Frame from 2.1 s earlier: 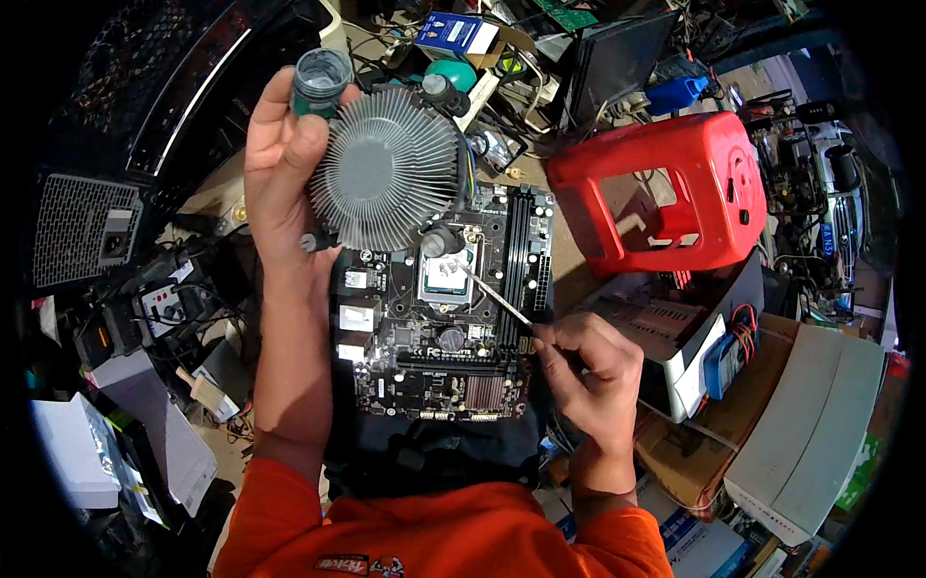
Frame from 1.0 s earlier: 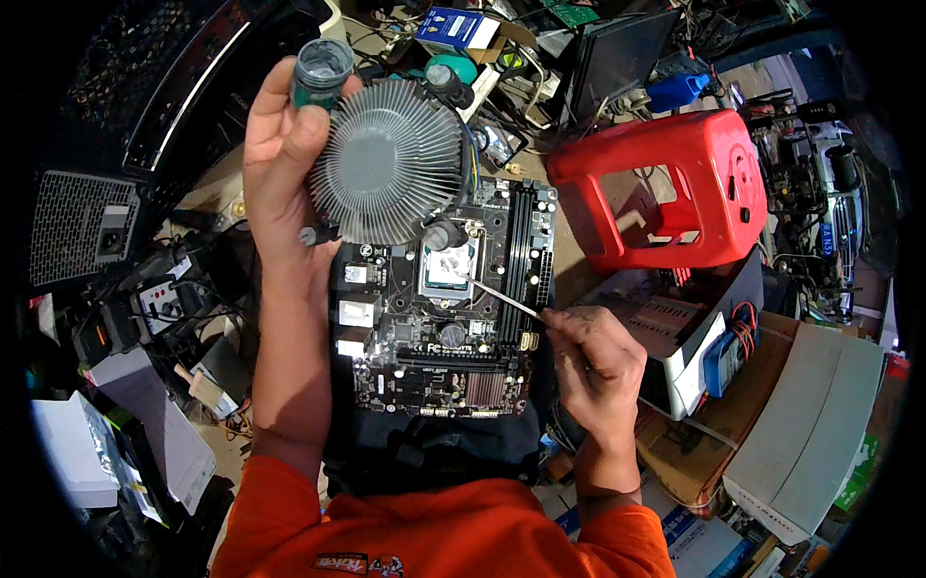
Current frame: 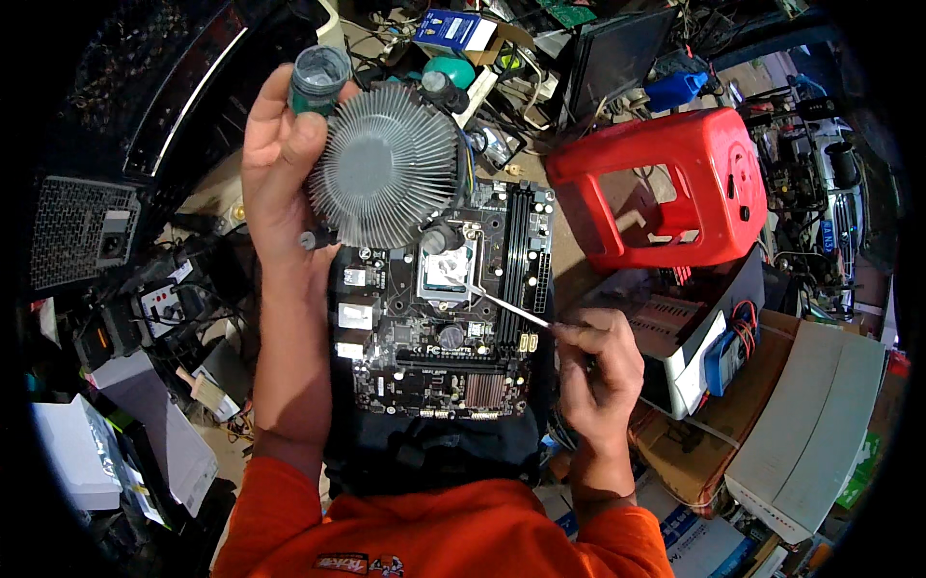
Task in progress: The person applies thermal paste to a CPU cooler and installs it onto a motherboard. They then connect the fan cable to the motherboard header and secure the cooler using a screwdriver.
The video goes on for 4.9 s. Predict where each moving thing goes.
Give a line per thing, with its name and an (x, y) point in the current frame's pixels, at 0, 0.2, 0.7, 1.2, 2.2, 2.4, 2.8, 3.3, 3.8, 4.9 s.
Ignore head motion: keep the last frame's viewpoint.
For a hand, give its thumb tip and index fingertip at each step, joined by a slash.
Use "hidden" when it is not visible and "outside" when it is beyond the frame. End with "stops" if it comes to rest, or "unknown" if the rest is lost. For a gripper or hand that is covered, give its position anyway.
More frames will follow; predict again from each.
round finned CPU cooler with fan: (385, 165) (390, 172) (324, 193) (326, 326) (587, 409) (597, 400) (605, 405) (596, 417) (589, 422) (544, 453)
small green thermal paste jar: (318, 81) (324, 86) (272, 108) (284, 206) (595, 318) (607, 319) (616, 326) (605, 345) (624, 368) (615, 421)
small dark jar lid: (731, 186) (731, 186) (731, 186) (731, 186) (755, 217) (790, 230) (706, 349) (707, 387) (710, 398) (650, 456)
thin metal spatula: (512, 308) (599, 294) (705, 253) (757, 247) (744, 191) (734, 205) (676, 276) (638, 342) (644, 360) (617, 440)
left hand: (305, 129)/(295, 70) (318, 129)/(301, 67) (262, 138)/(259, 86) (264, 248)/(285, 152) (578, 352)/(583, 283) (588, 352)/(601, 290) (598, 359)/(608, 295) (604, 365)/(609, 310) (592, 369)/(604, 315) (575, 418)/(601, 383)
right hand: (572, 342)/(566, 331) (600, 333)/(591, 313) (667, 266)/(657, 249) (746, 234)/(738, 235) (724, 196)/(727, 200) (739, 217)/(734, 195) (654, 364)/(646, 311) (646, 379)/(658, 336) (653, 392)/(663, 334) (623, 457)/(635, 439)

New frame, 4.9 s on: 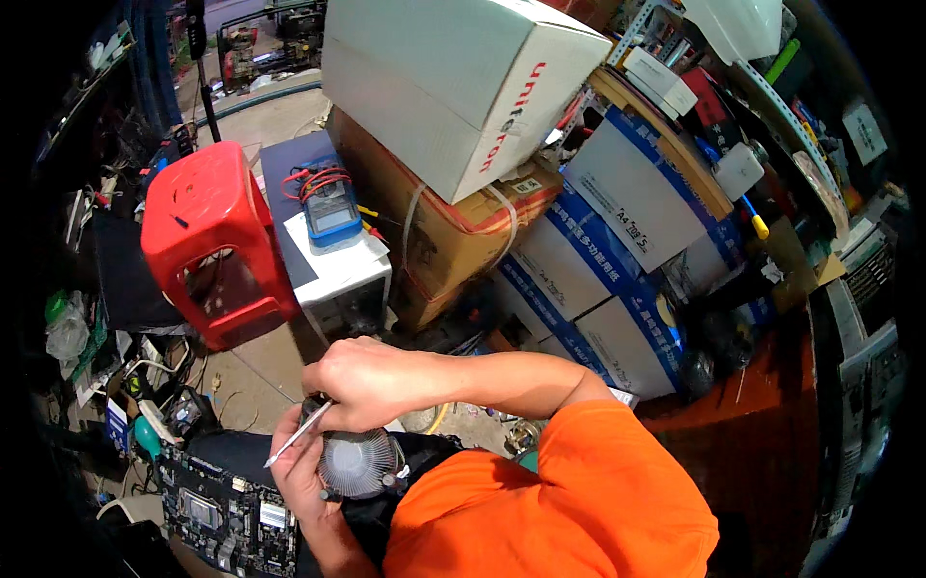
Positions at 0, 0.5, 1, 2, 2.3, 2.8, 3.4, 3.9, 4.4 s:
round finned CPU cooler with fan: (359, 461) (373, 448) (383, 450) (395, 452) (395, 452) (397, 450) (386, 448) (317, 426) (286, 406)
small green thermal paste jar: (314, 407) (610, 246) (627, 243) (630, 245) (630, 245) (626, 245) hidden hidden hidden
thin metal spatula: (298, 433) (607, 226) (608, 228) hidden hidden hidden hidden hidden hidden
left hand: (316, 440)/(298, 402) (333, 420)/(327, 392) (342, 423)/(341, 402) (355, 427)/(353, 407) (356, 426)/(353, 406) (357, 426)/(355, 406) (342, 425)/(340, 404) (267, 440)/(252, 422) (258, 450)/(233, 425)
right hand: (323, 423)/(326, 393) (612, 248)/(612, 241) (617, 246)/(628, 236) (632, 244)/(634, 235) (633, 244)/(635, 234) (636, 244)/(633, 234) (640, 235)/(642, 225) (384, 466)/(316, 386) (320, 404)/(287, 379)

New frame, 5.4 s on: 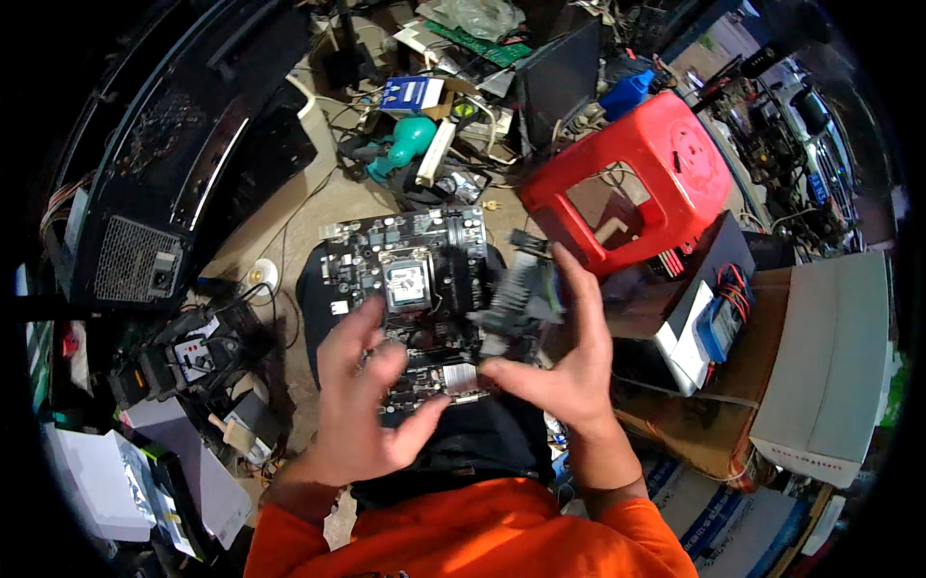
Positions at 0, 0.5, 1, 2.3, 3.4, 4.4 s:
round finned CPU cooler with fan: (518, 301) (483, 312) (448, 378) (388, 318) (401, 282) (411, 286)
left hand: (434, 399)/(405, 348) (474, 356)/(479, 314) (452, 422)/(405, 353) (418, 370)/(334, 263) (400, 336)/(402, 225) (410, 337)/(412, 235)
right hand: (485, 364)/(556, 246) (451, 367)/(538, 249) (461, 444)/(499, 337) (486, 352)/(483, 298) (485, 280)/(486, 263) (464, 339)/(473, 305)

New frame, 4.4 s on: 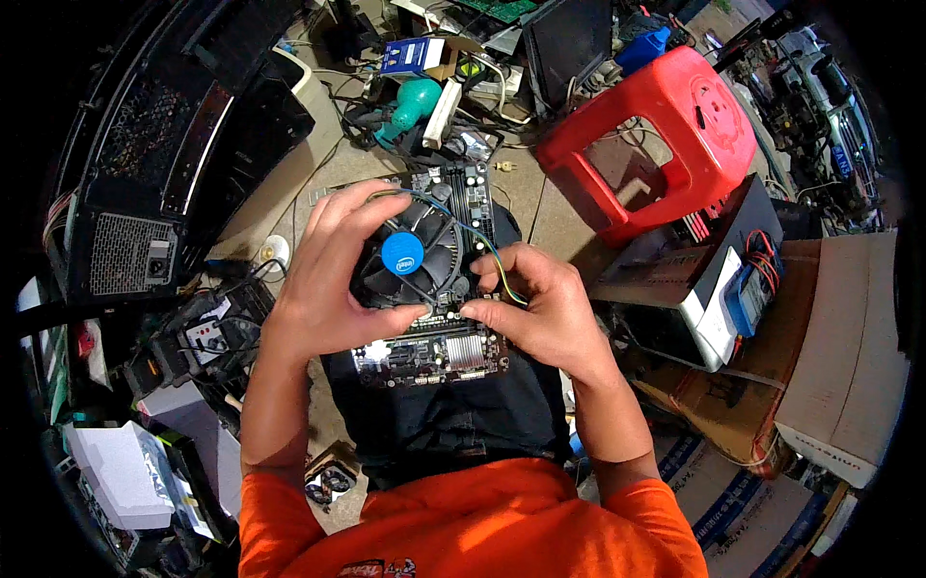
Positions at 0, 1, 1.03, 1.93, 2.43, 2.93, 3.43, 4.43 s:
round finned CPU cooler with fan: (408, 253) (409, 252) (409, 252) (411, 248) (403, 246) (377, 178) (377, 198) (384, 269)
right hand: (470, 308)/(479, 271) (466, 305)/(480, 279) (465, 305)/(480, 279) (488, 284)/(489, 269) (484, 280)/(483, 266) (480, 203)/(471, 192) (477, 224)/(464, 211) (474, 277)/(475, 275)

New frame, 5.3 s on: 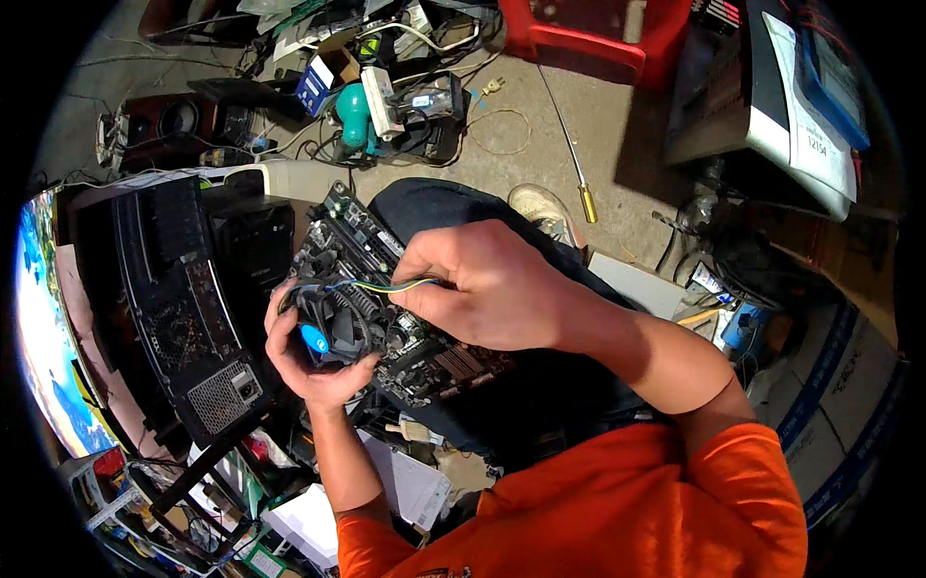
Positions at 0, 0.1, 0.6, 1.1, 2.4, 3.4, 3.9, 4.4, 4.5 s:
round finned CPU cooler with fan: (339, 324) (339, 323) (335, 324) (332, 330) (365, 311) (381, 385) (387, 396) (402, 394) (404, 391)
black motherboard: (391, 311) (391, 311) (391, 311) (391, 311) (391, 300) (398, 329) (407, 339) (419, 335) (420, 332)
left hand: (382, 357)/(288, 304) (382, 356)/(288, 303) (385, 360)/(293, 304) (390, 368)/(284, 312) (299, 316)/(312, 296) (359, 407)/(313, 358) (370, 420)/(319, 373) (384, 420)/(326, 371) (387, 419)/(326, 369)
right hand: (403, 296)/(408, 286) (402, 297)/(409, 287) (395, 327)/(408, 289) (399, 348)/(424, 311) (364, 260)/(378, 196) (417, 375)/(451, 223) (426, 390)/(457, 225) (443, 385)/(477, 216) (439, 379)/(474, 211)

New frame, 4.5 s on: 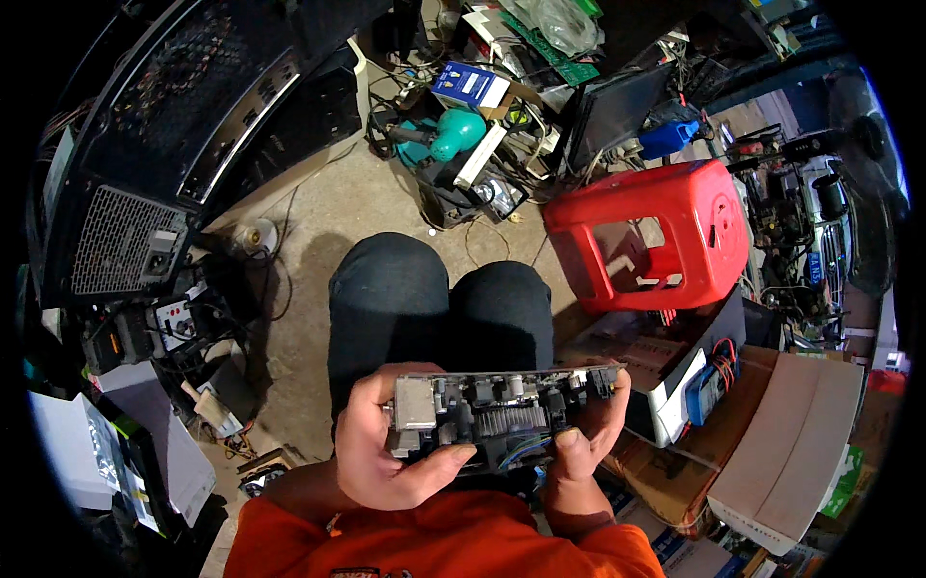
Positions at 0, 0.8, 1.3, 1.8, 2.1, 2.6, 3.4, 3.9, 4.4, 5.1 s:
round finned CPU cooler with fan: (511, 435) (505, 455) (513, 430) (547, 415) (529, 391) (514, 355) (514, 378) (518, 377) (525, 383) (536, 415)
black motherboard: (505, 392) (493, 420) (497, 393) (521, 371) (514, 351) (491, 359) (517, 334) (528, 337) (538, 339) (536, 366)
left hand: (460, 452)/(417, 376) (451, 475)/(391, 393) (455, 460)/(401, 371) (505, 438)/(458, 347) (497, 404)/(446, 288) (490, 362)/(453, 254) (507, 383)/(473, 280) (511, 398)/(491, 283) (510, 400)/(494, 287) (521, 419)/(493, 334)
right hand: (551, 435)/(601, 356) (539, 459)/(582, 428) (550, 429)/(570, 398) (563, 431)/(597, 405) (523, 410)/(557, 372) (504, 363)/(535, 333) (521, 369)/(540, 354) (525, 377)/(551, 366) (528, 386)/(554, 371) (545, 409)/(557, 386)

